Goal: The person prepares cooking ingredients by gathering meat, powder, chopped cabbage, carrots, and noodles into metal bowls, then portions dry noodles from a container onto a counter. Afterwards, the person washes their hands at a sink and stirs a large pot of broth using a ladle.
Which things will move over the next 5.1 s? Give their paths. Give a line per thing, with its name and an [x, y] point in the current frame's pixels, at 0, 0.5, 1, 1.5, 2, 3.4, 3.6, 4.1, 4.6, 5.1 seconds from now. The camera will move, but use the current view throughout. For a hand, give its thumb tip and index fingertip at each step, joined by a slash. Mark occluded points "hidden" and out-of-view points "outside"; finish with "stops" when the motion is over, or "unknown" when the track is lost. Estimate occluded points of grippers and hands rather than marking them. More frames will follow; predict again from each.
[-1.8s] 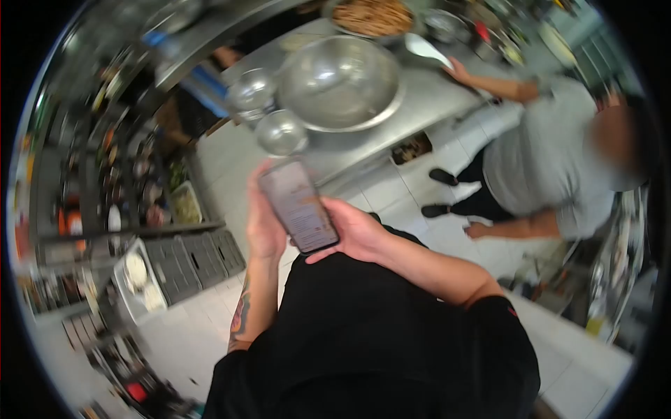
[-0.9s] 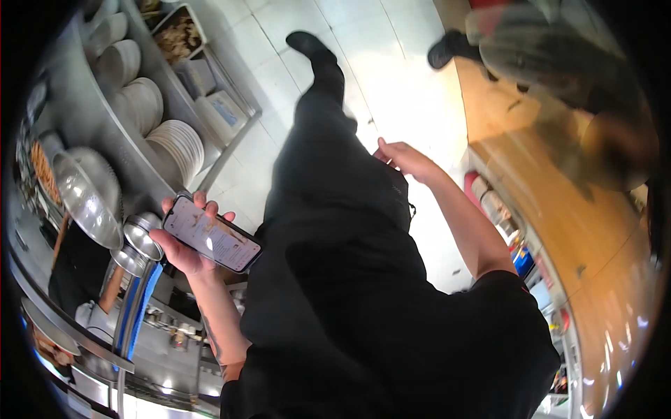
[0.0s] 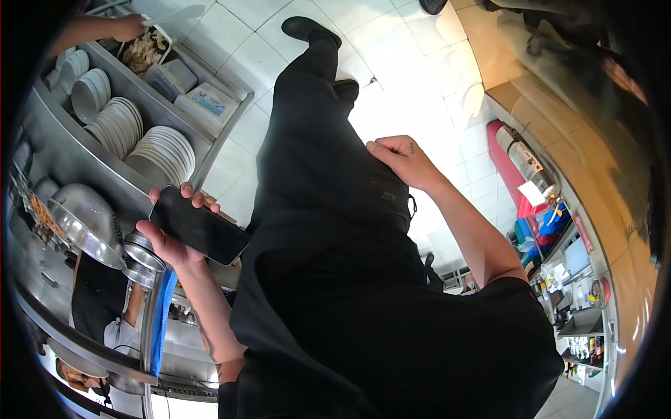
black smartphone: [193, 225] [190, 227] [151, 291] [197, 269] hidden hidden hidden hidden hidden hidden
small steel bowl: [144, 250] [144, 250] [144, 250] [144, 250] [144, 250] [141, 224] [139, 241] [110, 253] [190, 302] [231, 280]
right hand: [370, 141]/[378, 163] [363, 133]/[365, 153] [175, 317]/[115, 271] [174, 321]/[180, 282] [186, 215]/[182, 185] [131, 226]/[122, 219] [124, 246]/[116, 240] [112, 249]/[112, 240] [192, 302]/[189, 293] [223, 280]/[223, 278]

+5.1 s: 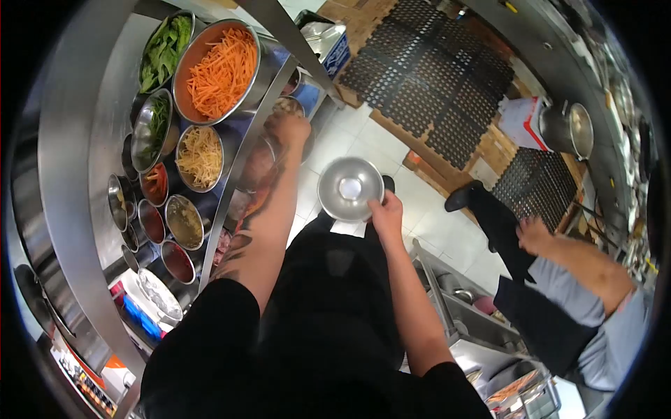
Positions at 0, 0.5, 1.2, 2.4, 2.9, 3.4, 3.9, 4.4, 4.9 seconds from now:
small steel bowl: [350, 190] [329, 136] [319, 127] [323, 125] [322, 122] [330, 139] [335, 174] [303, 228] [283, 218]
left hand: [299, 116]/[272, 109] [291, 109]/[276, 103] [296, 119]/[293, 118] [285, 109]/[281, 105] [291, 113]/[289, 106] [298, 136]/[297, 121] [272, 222]/[269, 212] [235, 197]/[231, 188] [232, 200]/[227, 198]
right hand: [371, 196]/[370, 196] [349, 138]/[357, 145] [339, 132]/[344, 138] [340, 131]/[346, 139] [340, 128]/[347, 135] [349, 146]/[357, 151] [356, 177]/[356, 155] [323, 228]/[317, 207] [297, 222]/[299, 202]

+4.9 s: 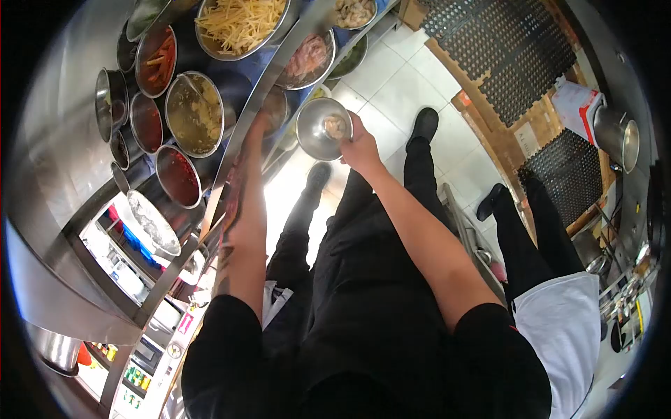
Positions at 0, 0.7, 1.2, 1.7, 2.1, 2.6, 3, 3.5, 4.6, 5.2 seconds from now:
small steel bowl: [324, 129] [320, 128] [318, 130] [322, 129] [320, 130] [320, 123] [300, 166] hidden hidden [171, 155]
left hand: [256, 105]/[249, 102] [267, 121]/[259, 118] [261, 109]/[253, 110] [268, 119]/[262, 115] [252, 116]/[250, 114] [299, 135]/[293, 127] [318, 189]/[320, 158] [167, 238]/[153, 222] [176, 198]/[174, 189] [180, 181]/[173, 174]
right hand: [343, 136]/[348, 112] [336, 138]/[345, 114] [335, 140]/[341, 114] [340, 139]/[347, 112] [337, 139]/[342, 115] [336, 135]/[344, 109] [326, 183]/[323, 133] [143, 210]/[121, 200] [187, 62]/[187, 63] [153, 133]/[156, 128]

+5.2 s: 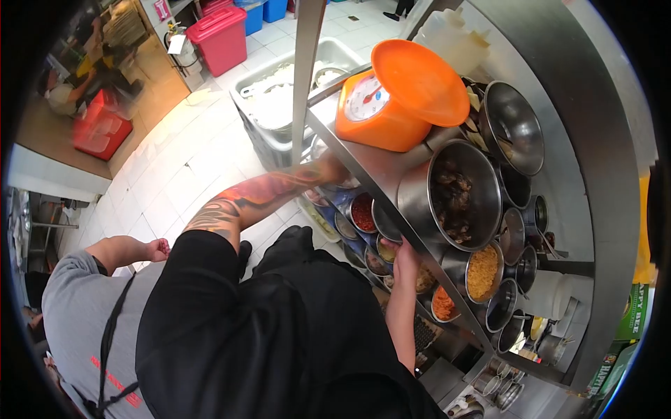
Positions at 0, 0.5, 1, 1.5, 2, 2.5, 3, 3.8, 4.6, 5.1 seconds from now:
small steel bowl: [386, 219] [378, 213] [375, 217] [343, 217] [242, 197] [151, 155] [106, 155] [74, 195] [113, 226] [120, 236]
handful of white powder: hidden hidden hidden [354, 189] [273, 208] [184, 164] [133, 163] [100, 202] [119, 266] [119, 266]
left hand: [347, 166]/[352, 157] [342, 164]/[345, 159] [341, 159]/[343, 150] [347, 202]/[358, 186] [240, 206]/[255, 194] [148, 161]/[152, 144] [106, 160]/[103, 149] [74, 195]/[70, 191] [107, 231]/[105, 232] [136, 285]/[139, 290]
right hand: [405, 228]/[404, 222] [393, 227]/[393, 219] [389, 232]/[397, 219] [351, 233]/[350, 220] [249, 211]/[256, 196] [155, 162]/[159, 150] [111, 147]/[110, 145] [74, 187]/[76, 190] [113, 218]/[113, 220] [118, 229]/[119, 230]

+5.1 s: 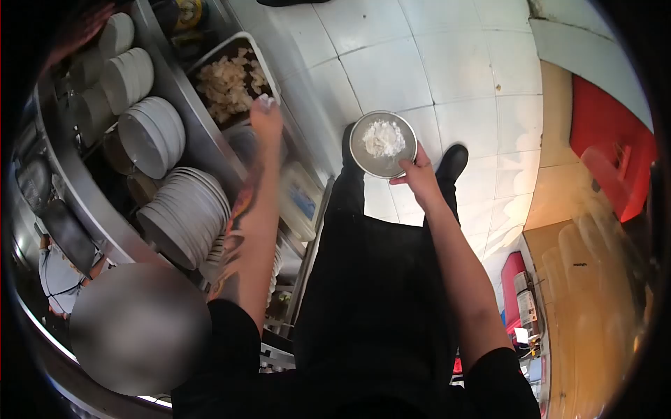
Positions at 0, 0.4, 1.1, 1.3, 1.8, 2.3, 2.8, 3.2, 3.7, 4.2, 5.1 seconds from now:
small steel bowl: [384, 145] [358, 98] [323, 70] [314, 62] [340, 70] [322, 59] [326, 62] [320, 63] [322, 65] [313, 55] [279, 58]
handful of pale yellow food pieces: hidden hidden hidden hidden hidden hidden hidden hidden hidden [240, 81] [339, 75]
left hand: [270, 98]/[261, 95] [255, 101]/[249, 98] [239, 93]/[224, 94] [244, 90]/[225, 93] [245, 84]/[229, 87] [246, 85]/[230, 88] [242, 94]/[231, 96] [229, 65]/[210, 74] [218, 69]/[204, 71] [237, 72]/[222, 73] [258, 74]/[245, 66]
right hand: [400, 158]/[403, 133] [381, 110]/[380, 86] [338, 70]/[338, 60] [328, 59]/[327, 51] [356, 72]/[354, 60] [336, 60]/[335, 48] [340, 63]/[340, 50] [336, 62]/[335, 48] [336, 66]/[335, 52] [327, 57]/[325, 45] [295, 54]/[291, 36]

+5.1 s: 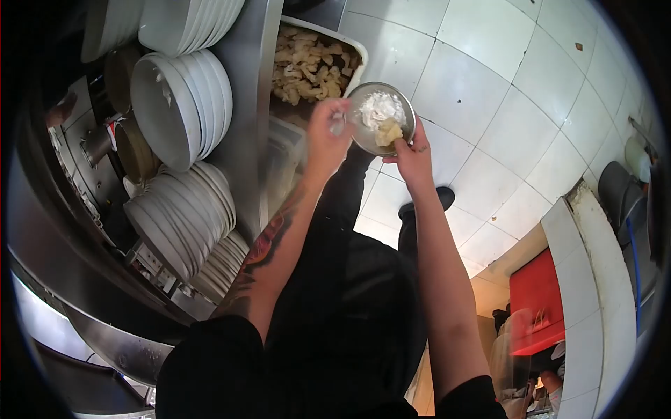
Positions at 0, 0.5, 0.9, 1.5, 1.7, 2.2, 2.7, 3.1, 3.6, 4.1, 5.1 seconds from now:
small steel bowl: [380, 118] [393, 134] [398, 138] [400, 142] [404, 142] [402, 142] [399, 141] [401, 144] [401, 148] [383, 200] [56, 352]
handful of pale yellow food pieces: hidden hidden [324, 81] [314, 103] [329, 103] [326, 99] [315, 96] [321, 103] [320, 111] [378, 203] hidden
left hand: [348, 117]/[342, 97] [311, 56]/[300, 53] [326, 94]/[326, 83] [309, 93]/[305, 92] [323, 96]/[321, 95] [329, 94]/[323, 85] [315, 91]/[306, 83] [314, 94]/[313, 90] [322, 114]/[318, 107] [345, 215]/[340, 183] [81, 364]/[80, 356]
right hand: [398, 137]/[407, 106] [408, 154]/[417, 125] [414, 156]/[420, 133] [413, 159]/[420, 134] [417, 161]/[423, 138] unknown

